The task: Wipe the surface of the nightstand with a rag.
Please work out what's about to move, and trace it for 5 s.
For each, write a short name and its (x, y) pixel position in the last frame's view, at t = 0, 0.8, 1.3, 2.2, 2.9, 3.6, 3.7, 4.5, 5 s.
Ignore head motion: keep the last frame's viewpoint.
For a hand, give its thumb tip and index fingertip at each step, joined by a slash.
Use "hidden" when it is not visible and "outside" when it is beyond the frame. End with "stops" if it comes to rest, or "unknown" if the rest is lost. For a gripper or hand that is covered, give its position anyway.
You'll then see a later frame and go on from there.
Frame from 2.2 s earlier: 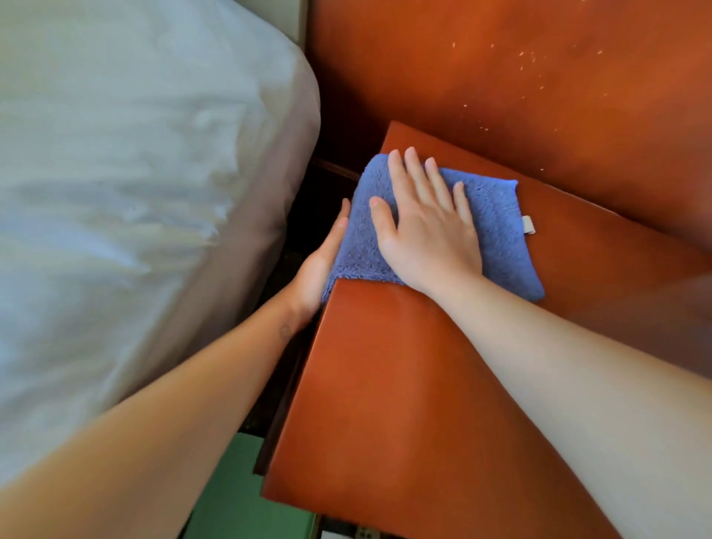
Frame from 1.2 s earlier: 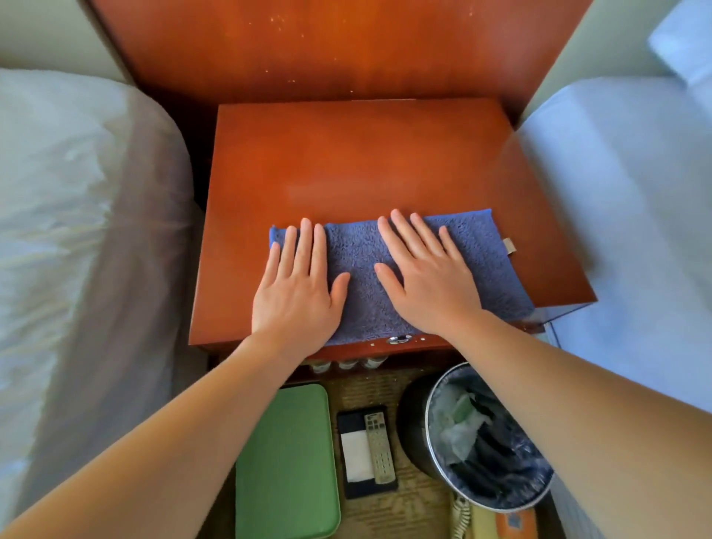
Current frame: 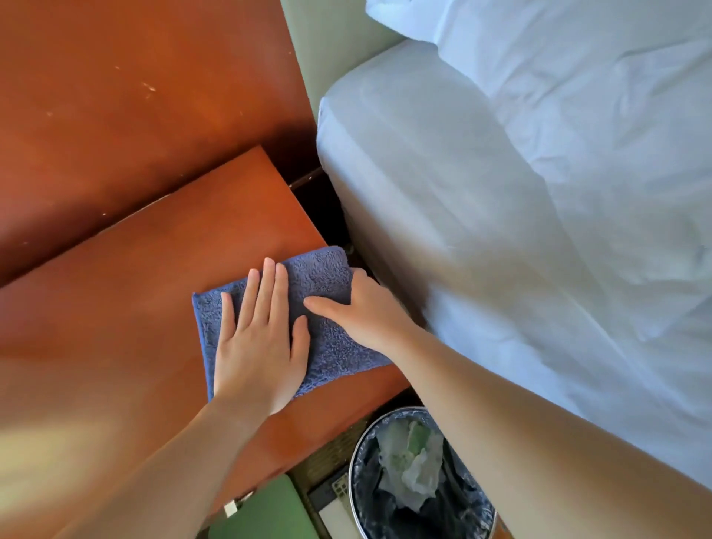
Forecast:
blue rag: (291, 320) (259, 217) (254, 207) (345, 335) (182, 477) (78, 367) (74, 342) (70, 308) (88, 405)
left hand: (297, 314)/(275, 264) (265, 199)/(243, 158) (261, 184)/(239, 147) (339, 331)/(316, 274) (129, 527)/(115, 441) (28, 388)/(10, 336) (24, 360)/(5, 312) (32, 325)/(0, 291) (48, 431)/(9, 388)
right hand: (303, 300)/(337, 283) (284, 179)/(274, 193) (282, 173)/(264, 195) (363, 302)/(357, 316) (197, 459)/(248, 387) (78, 350)/(107, 281) (78, 324)/(100, 262) (68, 297)/(89, 243) (87, 397)/(106, 330)

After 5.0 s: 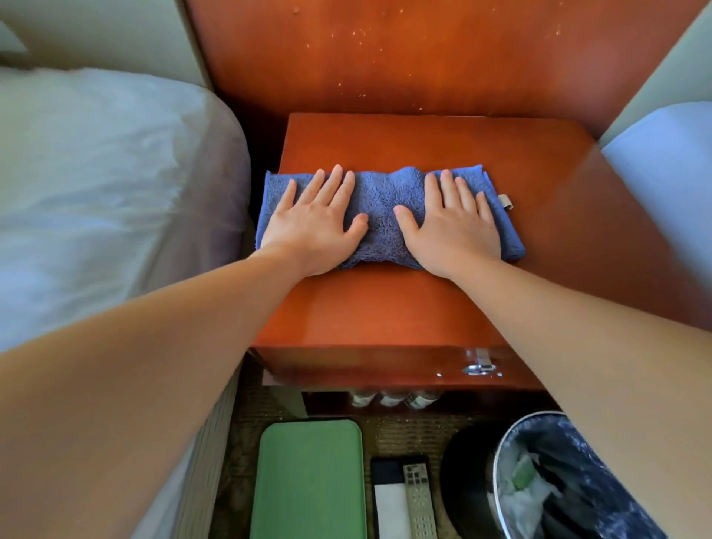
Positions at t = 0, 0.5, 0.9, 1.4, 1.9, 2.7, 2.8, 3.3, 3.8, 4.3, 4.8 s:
blue rag: (384, 217) (391, 238) (388, 294) (362, 362) (351, 395) (562, 397) (581, 397) (518, 405) (414, 410) (326, 494) (375, 538)
wooden drawer with ring pull: (467, 365) (467, 365) (467, 365) (467, 365) (467, 365) (467, 365) (467, 365) (467, 365) (467, 365) (463, 294) (480, 365)
left hand: (361, 212)/(348, 167) (366, 244)/(356, 197) (360, 297)/(352, 243) (311, 386)/(309, 342) (311, 408)/(306, 369) (520, 422)/(523, 380) (549, 427)/(551, 385) (487, 419)/(496, 381) (363, 401)/(368, 386) (358, 423)/(374, 421) (359, 476)/(373, 469)
right hand: (402, 206)/(434, 170) (407, 237)/(432, 198) (412, 281)/(424, 263) (398, 379)/(420, 337) (391, 405)/(395, 375) (628, 426)/(625, 383) (637, 424)/(631, 384) (568, 428)/(557, 386) (479, 378)/(479, 377) (483, 383)/(476, 391) (507, 437)/(503, 461)

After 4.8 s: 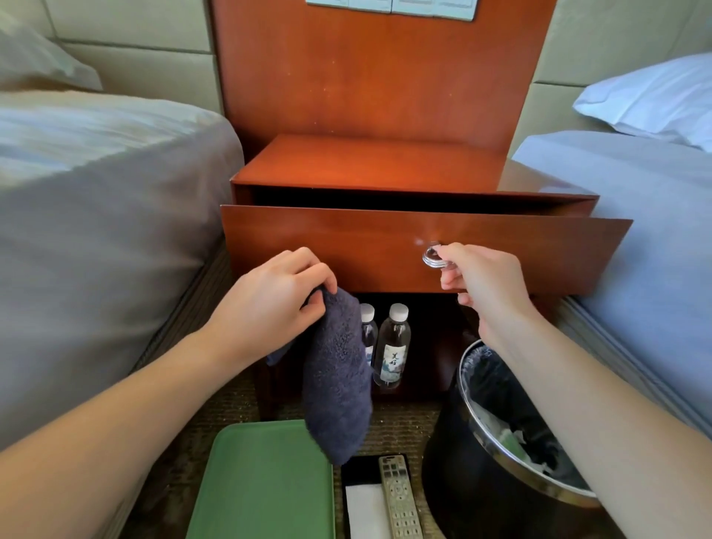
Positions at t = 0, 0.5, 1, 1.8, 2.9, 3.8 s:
blue rag: (334, 372) (339, 343) (354, 318) (344, 320) (457, 287) (317, 288)
wooden drawer with ring pull: (423, 251) (414, 230) (406, 231) stops
left hand: (317, 291)/(330, 290) (319, 271)/(334, 269) (334, 232)/(349, 228) (267, 303)/(259, 280) (422, 299)/(422, 277) (282, 290)/(282, 264)
right hand: (439, 251)/(438, 266) (422, 220)/(424, 224) (383, 309)/(387, 266) (362, 274)/(358, 266) (506, 298)/(489, 271) (368, 301)/(355, 275)

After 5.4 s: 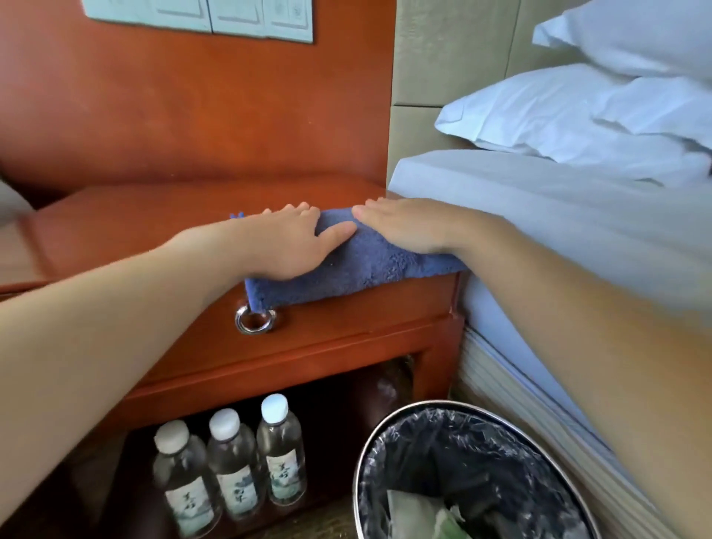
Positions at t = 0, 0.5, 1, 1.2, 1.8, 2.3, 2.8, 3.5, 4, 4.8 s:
blue rag: (354, 258) (185, 229) (103, 256) (95, 252) (81, 243) (79, 245) (71, 253) (71, 261) (93, 116) (154, 241)
right hand: (354, 208)/(365, 198) (196, 213)/(224, 196) (73, 224)/(125, 197) (186, 206)/(214, 195) (234, 208)/(248, 193) (232, 185)/(244, 178) (112, 226)/(144, 222) (86, 240)/(104, 230) (168, 43)/(162, 24) (153, 151)/(117, 137)

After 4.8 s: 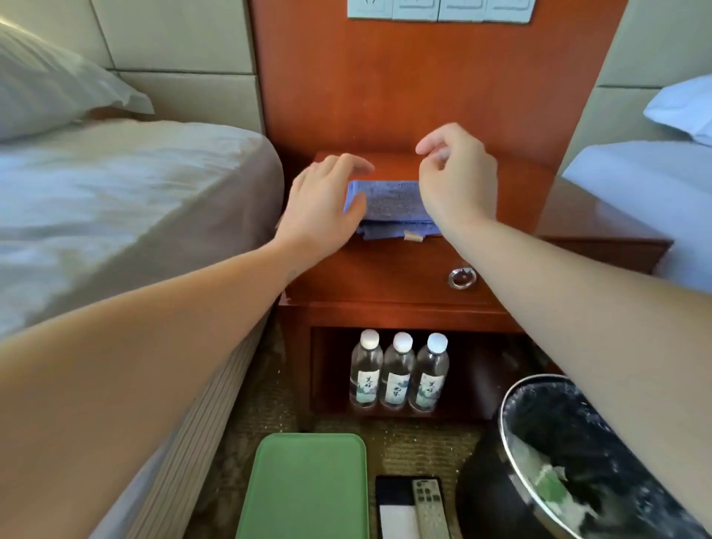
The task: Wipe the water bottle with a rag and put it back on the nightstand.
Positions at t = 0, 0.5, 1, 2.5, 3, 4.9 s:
blue rag: (392, 208) (392, 208) hidden (393, 209) outside hidden
clear water bottle with white cap: (366, 370) (366, 370) (366, 370) (308, 223) outside hidden
left hand: (358, 193)/(366, 168) (342, 419)/(345, 400) (358, 403)/(336, 366) (316, 211)/(330, 206) outside unknown
right hand: (443, 160)/(421, 148) (403, 367)/(387, 372) (376, 374)/(378, 339) (383, 249)/(372, 207) outside unknown

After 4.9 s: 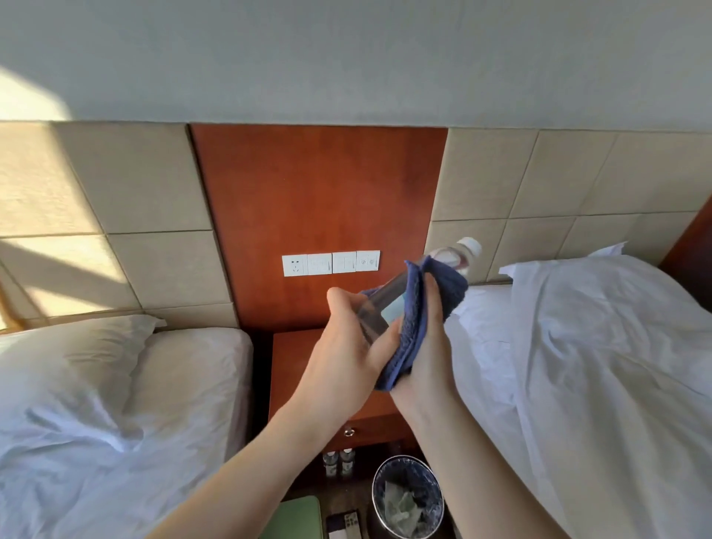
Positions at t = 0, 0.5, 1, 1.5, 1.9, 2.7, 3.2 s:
blue rag: (423, 311) (403, 372) (383, 435) (392, 378) (364, 427) (332, 397) (322, 406)
clear water bottle with white cap: (406, 291) (384, 347) (360, 346) (377, 386) (334, 341) (265, 400) (268, 398)
left hand: (412, 317)/(373, 313) (367, 284)/(394, 306) (354, 326)/(362, 329) (367, 351)/(380, 348) (335, 317)/(333, 326) (236, 352)/(274, 358) (250, 346)/(283, 364)

